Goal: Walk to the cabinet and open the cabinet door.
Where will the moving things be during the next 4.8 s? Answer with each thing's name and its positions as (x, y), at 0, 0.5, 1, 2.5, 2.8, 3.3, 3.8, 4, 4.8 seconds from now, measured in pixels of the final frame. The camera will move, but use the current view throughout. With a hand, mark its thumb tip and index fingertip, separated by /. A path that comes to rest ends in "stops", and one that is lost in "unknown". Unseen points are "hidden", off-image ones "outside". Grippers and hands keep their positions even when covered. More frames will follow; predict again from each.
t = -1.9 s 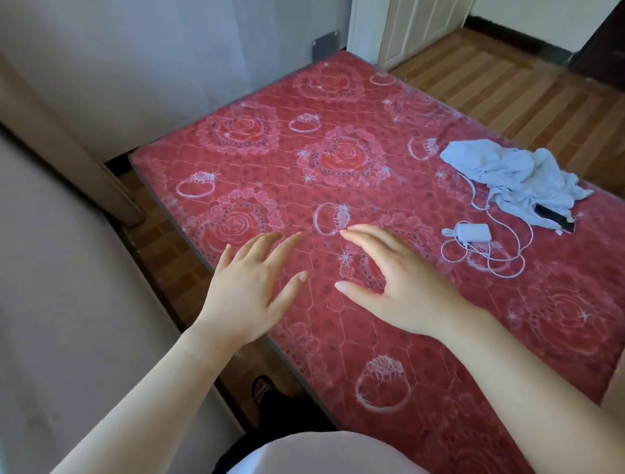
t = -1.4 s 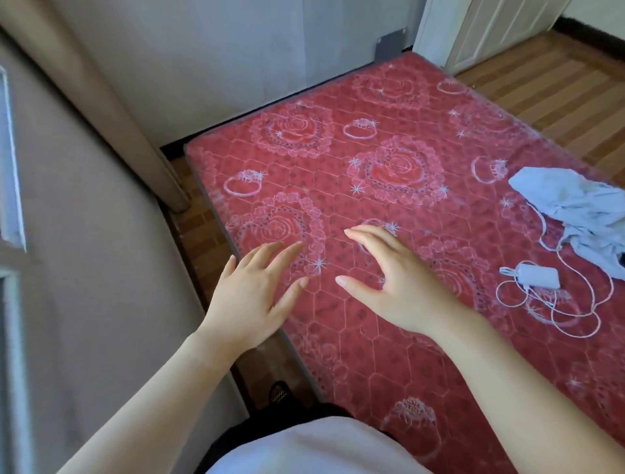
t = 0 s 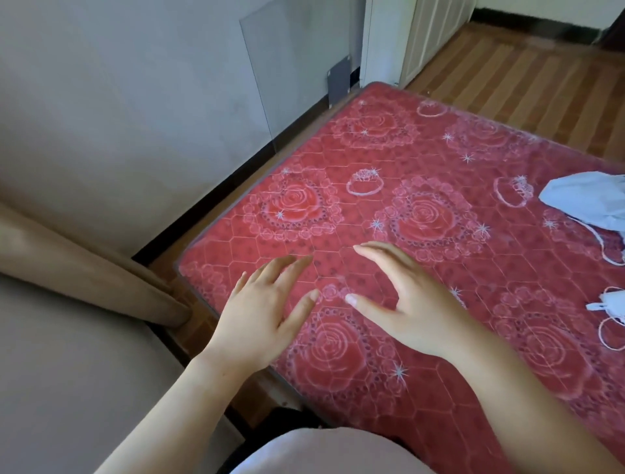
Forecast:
left hand: (316, 289)/(313, 253) (229, 214)/(236, 193) (108, 108)/(129, 98) (58, 34)/(87, 37) (114, 10)/(134, 14) outside outside outside outside
right hand: (346, 295)/(349, 242) (244, 221)/(254, 185) (122, 117)/(141, 95) (71, 48)/(94, 41) (116, 23)/(139, 20) outside outside outside outside

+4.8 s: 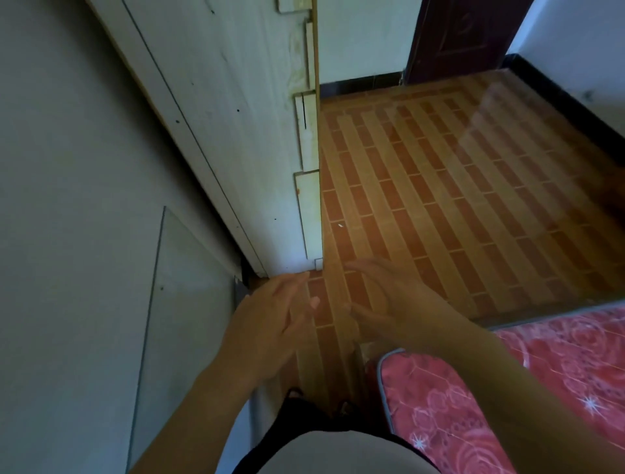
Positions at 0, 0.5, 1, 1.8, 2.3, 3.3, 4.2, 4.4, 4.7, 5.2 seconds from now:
left hand: (317, 299)/(316, 274) (322, 167)/(326, 163) (388, 102)/(391, 104) (436, 6)/(432, 8) outside outside outside outside outside outside
right hand: (344, 305)/(340, 260) (334, 180)/(343, 151) (399, 113)/(410, 101) (446, 5)/outside outside outside outside outside outside outside

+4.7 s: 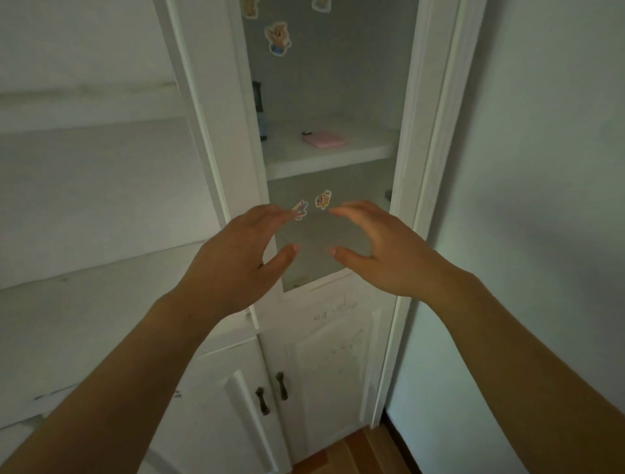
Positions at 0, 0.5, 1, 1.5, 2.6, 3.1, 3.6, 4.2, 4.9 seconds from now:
white cabinet door with glass pane: (327, 93) (327, 93) (327, 93) (327, 93) outside outside outside outside outside
left hand: (299, 242)/(299, 208) (246, 156)/(243, 114) (179, 38)/outside outside outside outside outside outside unknown
right hand: (327, 245)/(325, 204) (290, 158)/(289, 113) (225, 38)/outside outside outside outside outside outside unknown

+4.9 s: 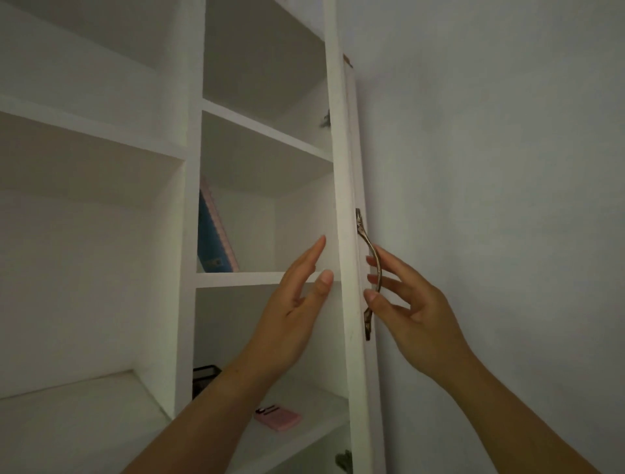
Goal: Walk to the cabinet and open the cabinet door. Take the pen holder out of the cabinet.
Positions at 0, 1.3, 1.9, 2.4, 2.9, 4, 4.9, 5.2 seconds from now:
white cabinet door with glass pane: (353, 249) (416, 257) (419, 267) (417, 269) (421, 290) stops
left hand: (333, 273)/(329, 232) (555, 274)/(509, 229) (582, 298)/(542, 252) (579, 299)/(539, 254) (501, 340)/(483, 299) (268, 413)/(272, 390) (220, 385)/(198, 361) (217, 391)/(197, 362)
right hand: (369, 294)/(370, 245) (581, 409)/(583, 352) (579, 384)/(590, 343) (592, 388)/(591, 343) (562, 373)/(558, 339) (287, 402)/(286, 380) (222, 372)/(219, 350) (216, 381)/(214, 355)

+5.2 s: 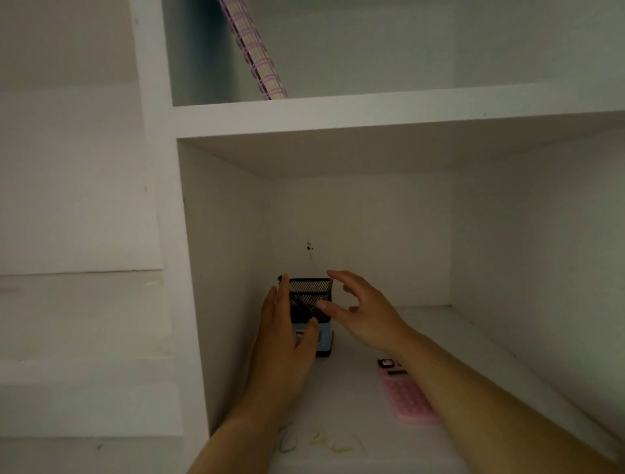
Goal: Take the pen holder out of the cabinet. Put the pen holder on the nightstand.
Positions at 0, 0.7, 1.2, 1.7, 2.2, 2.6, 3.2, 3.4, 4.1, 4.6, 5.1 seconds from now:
black mesh pen holder with blue label: (311, 316) (316, 323) (316, 325) (333, 324) outside hidden hidden hidden hidden hidden hidden
left hand: (313, 316)/(283, 271) (315, 322)/(282, 274) (312, 324)/(285, 274) (320, 335)/(278, 270) unknown
right hand: (318, 302)/(325, 265) (324, 311)/(328, 280) (319, 316)/(319, 284) (341, 301)/(342, 267) unknown

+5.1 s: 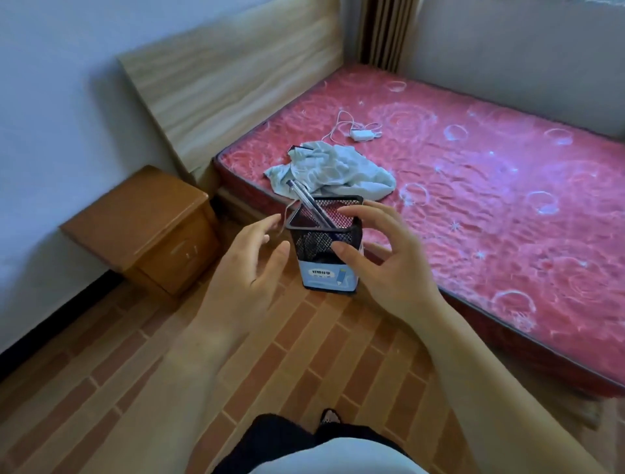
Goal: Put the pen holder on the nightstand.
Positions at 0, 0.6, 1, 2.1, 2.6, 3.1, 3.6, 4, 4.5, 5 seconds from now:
black mesh pen holder with blue label: (326, 246) (220, 114) (176, 81) (101, 78) (133, 147) (144, 169) (145, 168) (146, 168) (144, 167) (140, 162)
left hand: (289, 240)/(282, 211) (193, 116)/(191, 105) (150, 83)/(149, 77) (80, 79)/(75, 75) (125, 145)/(112, 139) (141, 172)/(128, 165) (145, 173)/(130, 166) (145, 174)/(133, 166) (145, 175)/(132, 164) (146, 173)/(129, 159)
right hand: (336, 243)/(339, 211) (225, 115)/(222, 90) (181, 81)/(176, 60) (105, 79)/(98, 68) (135, 147)/(129, 139) (146, 169)/(140, 161) (150, 168)/(144, 155) (153, 171)/(147, 157) (151, 172)/(143, 158) (147, 167)/(139, 152)

